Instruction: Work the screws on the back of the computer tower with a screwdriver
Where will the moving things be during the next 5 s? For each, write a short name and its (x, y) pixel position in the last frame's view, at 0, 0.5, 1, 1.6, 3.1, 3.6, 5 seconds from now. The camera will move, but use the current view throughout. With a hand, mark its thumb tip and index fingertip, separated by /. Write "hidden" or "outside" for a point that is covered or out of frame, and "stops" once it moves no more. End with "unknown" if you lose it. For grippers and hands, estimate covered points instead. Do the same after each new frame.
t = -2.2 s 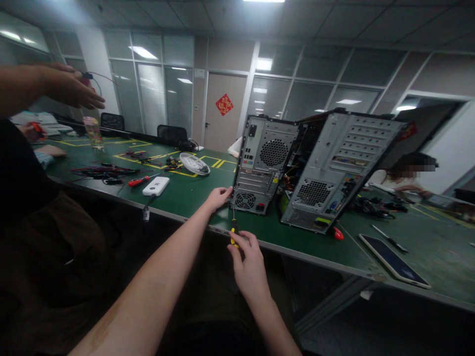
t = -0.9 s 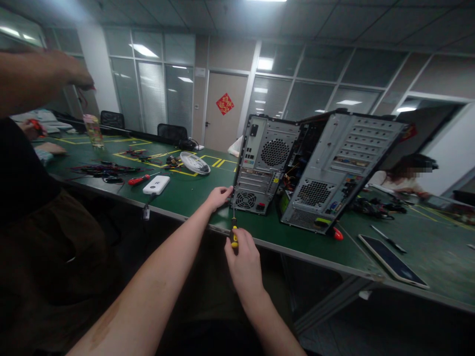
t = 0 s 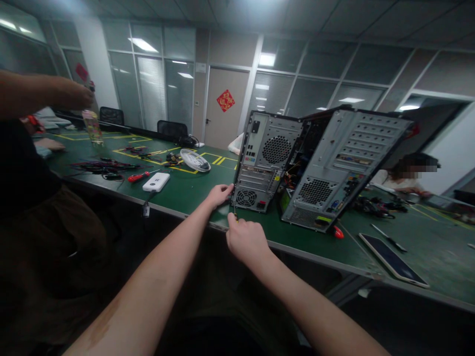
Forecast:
black and yellow screwdriver: (237, 219) (236, 217) (235, 223) (242, 224) (293, 265) (301, 259) (301, 258)
left hand: (236, 184)/(233, 193) (236, 183)/(234, 192) (236, 184)/(234, 192) (237, 182)/(234, 190) (260, 207)/(257, 207) (283, 216)/(282, 215) (279, 225)/(288, 224)
right hand: (232, 228)/(231, 220) (233, 227)/(233, 224) (233, 226)/(234, 224) (241, 232)/(241, 230) (296, 279)/(293, 268) (302, 272)/(301, 263) (302, 272)/(300, 261)

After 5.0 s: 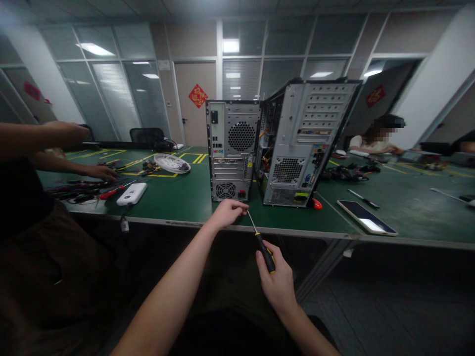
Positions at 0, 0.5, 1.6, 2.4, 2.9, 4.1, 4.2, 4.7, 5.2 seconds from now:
black and yellow screwdriver: (259, 238) (258, 237) (248, 223) (246, 221) (246, 221) (245, 220) (245, 220) (247, 222) (242, 223)
left hand: (242, 211)/(250, 208) (242, 210)/(249, 207) (238, 207)/(237, 199) (238, 204)/(237, 197) (239, 206)/(237, 198) (238, 206)/(238, 198) (239, 207)/(239, 199) (242, 206)/(240, 201) (241, 207)/(236, 201)
right hand: (259, 252)/(259, 242) (257, 249)/(255, 242) (247, 234)/(243, 223) (244, 230)/(241, 220) (246, 229)/(242, 219) (244, 228)/(241, 218) (244, 229)/(240, 219) (245, 230)/(243, 220) (240, 241)/(240, 228)

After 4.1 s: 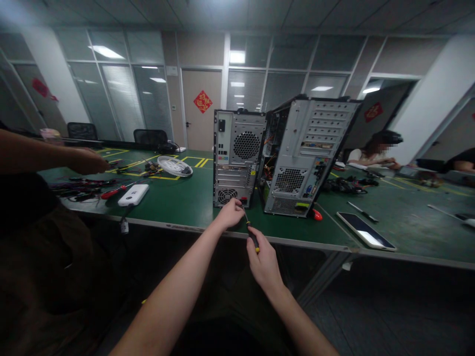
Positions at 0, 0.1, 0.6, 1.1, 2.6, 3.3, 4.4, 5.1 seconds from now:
left hand: (242, 214)/(242, 206) (243, 215)/(243, 208) (246, 215)/(244, 209) (245, 215)/(240, 209) (245, 212)/(239, 207) (227, 198)/(218, 183) stops
right hand: (250, 238)/(246, 227) (249, 238)/(245, 228) (250, 240)/(247, 229) (245, 250)/(245, 237) (250, 250)/(248, 243) stops

